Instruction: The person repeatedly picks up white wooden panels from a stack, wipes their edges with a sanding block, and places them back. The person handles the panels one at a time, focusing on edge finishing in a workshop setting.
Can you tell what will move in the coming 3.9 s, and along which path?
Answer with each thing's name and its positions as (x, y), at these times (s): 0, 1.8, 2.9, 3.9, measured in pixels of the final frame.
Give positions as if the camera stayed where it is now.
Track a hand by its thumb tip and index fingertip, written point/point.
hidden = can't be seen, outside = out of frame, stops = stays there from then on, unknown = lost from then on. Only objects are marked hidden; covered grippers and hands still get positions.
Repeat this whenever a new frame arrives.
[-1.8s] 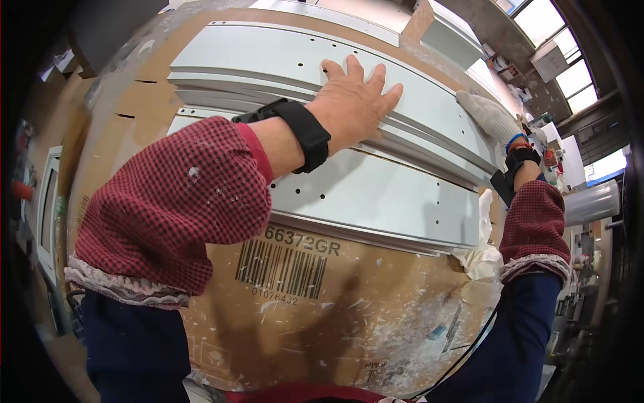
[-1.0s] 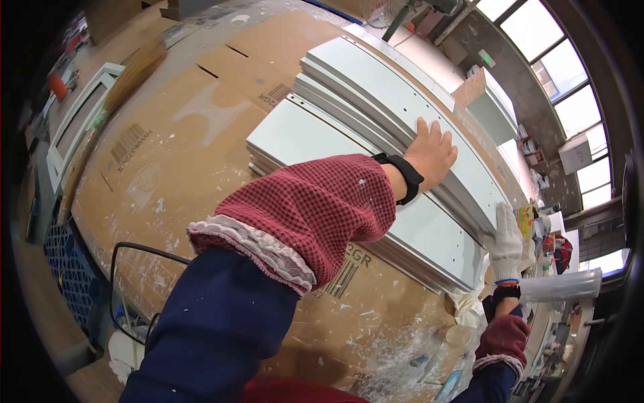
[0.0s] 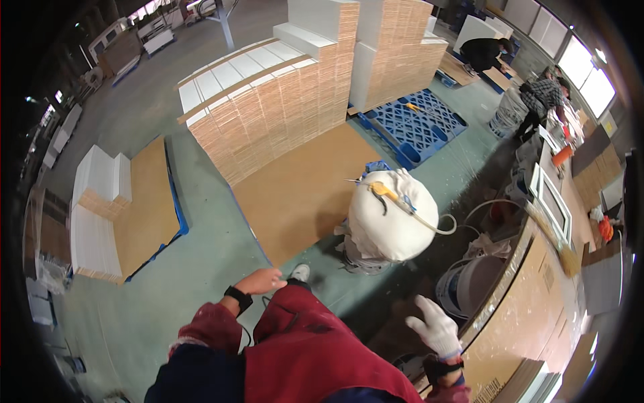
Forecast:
yellow air blow gun: (381, 189) (367, 44) (390, 81) (399, 92)
left hand: (284, 284)/(278, 274) (284, 59)/(286, 64) (319, 60)/(313, 67) (311, 61)/(301, 65)
right hand: (411, 320)/(422, 298) (376, 54)/(369, 59) (388, 91)/(390, 95) (397, 101)/(397, 104)

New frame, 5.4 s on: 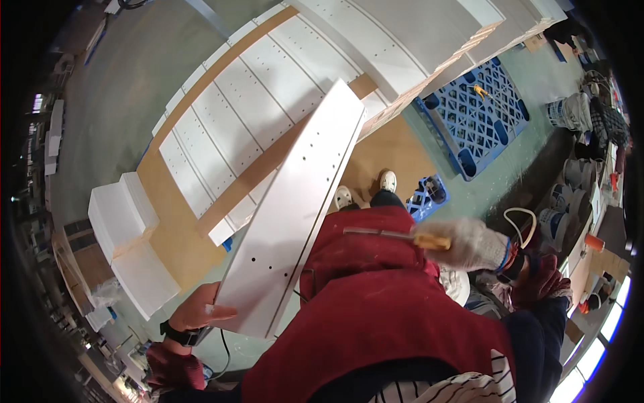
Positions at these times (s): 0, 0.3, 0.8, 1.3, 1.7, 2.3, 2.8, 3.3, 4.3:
yellow air blow gun: (431, 241) (415, 248) (460, 242) (464, 283) (455, 270) (452, 248) (457, 208) (456, 230) (457, 235)
white drilled wooden panel: (292, 207) (292, 234) (325, 225) (428, 187) (389, 182) (308, 233) (258, 125) (249, 120) (256, 85)
left hand: (238, 314)/(242, 277) (231, 326)/(236, 294) (235, 318)/(253, 292) (375, 212)/(385, 219) (348, 200)/(358, 214) (226, 337)/(235, 312) (265, 199)/(270, 190) (277, 185)/(280, 181) (390, 76)/(375, 88)
right hand: (433, 243)/(423, 224) (420, 252)/(412, 237) (454, 254)/(447, 242) (458, 287)/(457, 272) (451, 276)/(452, 264) (451, 259)/(448, 249) (451, 221)/(453, 217) (447, 240)/(449, 235) (448, 243)/(450, 233)

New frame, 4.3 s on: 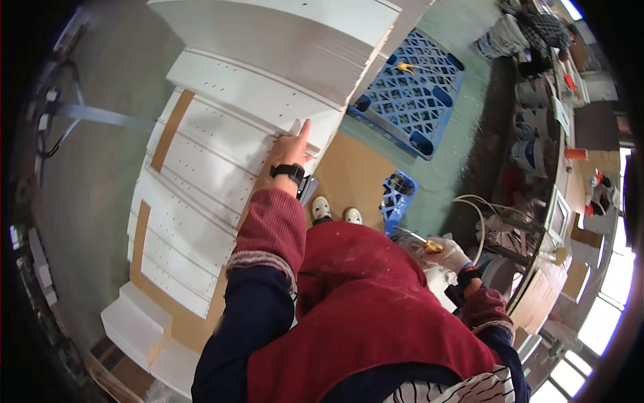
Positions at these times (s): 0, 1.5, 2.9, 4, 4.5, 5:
yellow air blow gun: (432, 246) (427, 266) (430, 260) (458, 263) (444, 289) (444, 273)
white drilled wooden panel: (257, 93) (258, 93) (268, 247) (405, 263) (399, 230) (356, 287)
left hand: (308, 123)/(300, 136) (299, 135)/(284, 140) (258, 344)/(251, 315) (364, 286)/(366, 280) (357, 277)/(371, 273) (306, 338)/(310, 314)
right hand: (425, 257)/(425, 246) (421, 277)/(420, 264) (424, 270)/(418, 252) (456, 274)/(456, 262) (443, 296)/(440, 286) (441, 278)/(441, 270)

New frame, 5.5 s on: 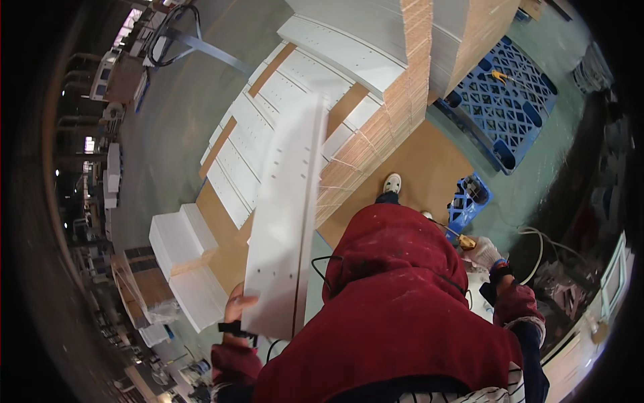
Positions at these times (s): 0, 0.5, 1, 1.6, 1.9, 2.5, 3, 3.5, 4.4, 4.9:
yellow air blow gun: (466, 242) (478, 231) (475, 224) (476, 226) (475, 225) (471, 217) (474, 224) (472, 221) (464, 242) (454, 244)
white drilled wooden panel: (287, 212) (268, 154) (275, 154) (273, 152) (273, 154) (272, 151) (275, 151) (277, 150) (260, 131) (260, 131)
white drilled wooden panel: (342, 52) (342, 52) (342, 52) (342, 52) (342, 52) (342, 52) (342, 52) (342, 52) (342, 52) (334, 40)
left hand: (253, 298)/(261, 271) (269, 195)/(271, 189) (283, 197)/(288, 198) (286, 191)/(290, 192) (285, 193)/(288, 191) (287, 192)/(288, 191) (287, 191)/(288, 189) (289, 189)/(290, 189) (393, 92)/(376, 93) (351, 81)/(354, 88)
right hand: (460, 255)/(461, 248) (470, 242)/(472, 236) (465, 234)/(466, 226) (465, 239)/(469, 230) (464, 236)/(466, 229) (461, 230)/(463, 224) (463, 236)/(466, 229) (462, 233)/(464, 226) (453, 252)/(458, 241) (445, 253)/(450, 242)

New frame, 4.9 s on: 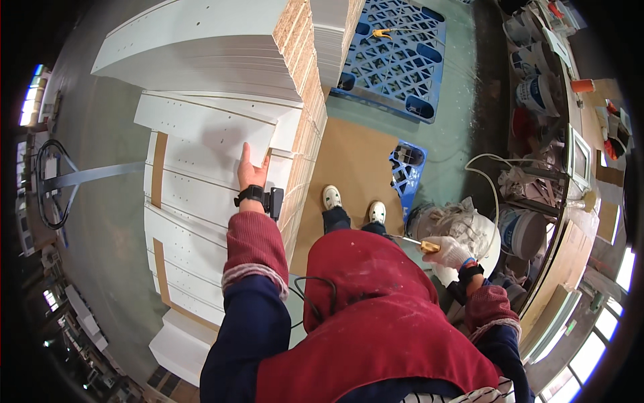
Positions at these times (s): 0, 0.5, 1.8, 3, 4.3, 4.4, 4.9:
yellow air blow gun: (429, 246) (431, 232) (458, 271) (454, 235) (440, 217) stops
white drilled wooden panel: (206, 123) (226, 228) (393, 220) (322, 307) (208, 254) stops
left hand: (245, 143)/(251, 146) (261, 282)/(247, 262) (362, 277)/(376, 268) (309, 388)/(313, 357) (256, 288)/(255, 281) (258, 287)/(257, 280) (262, 289)/(260, 279)
right hand: (426, 260)/(424, 245) (424, 244)/(415, 226) (456, 278)/(453, 264) (456, 245)/(451, 236) (438, 232)/(437, 221) (436, 233)/(435, 222) (434, 235)/(436, 227)

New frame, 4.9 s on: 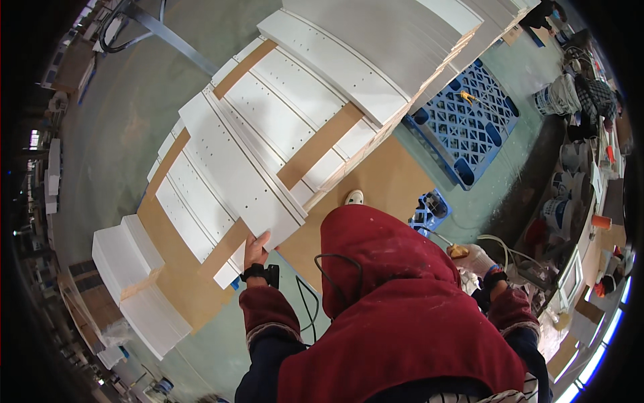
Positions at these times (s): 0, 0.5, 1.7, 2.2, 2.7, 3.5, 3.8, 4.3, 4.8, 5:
yellow air blow gun: (458, 251) (453, 250) (451, 271) (445, 272) (462, 262) (497, 273) (481, 293) (487, 288) (468, 295) (461, 304)
white drilled wooden panel: (236, 169) (237, 166) (226, 145) stops
white drilled wooden panel: (335, 62) (335, 62) (335, 62) (315, 74) (311, 106) (412, 253) (423, 236) (439, 235) (420, 212) (400, 224)
left hand: (266, 231)/(267, 222) (266, 225)/(260, 216) (377, 113)/(370, 124) (337, 133)/(334, 117) (311, 166)/(309, 152) (353, 300)/(351, 286) (393, 257)/(390, 254) (409, 257)/(414, 266) (398, 240)/(400, 253) (366, 262)/(359, 256)
right hand: (450, 264)/(452, 258) (444, 263)/(445, 254) (445, 280)/(446, 271) (440, 281)/(441, 272) (456, 270)/(456, 258) (485, 292)/(485, 277) (473, 309)/(474, 297) (475, 296)/(479, 287) (461, 302)/(467, 290) (457, 307)/(461, 297)

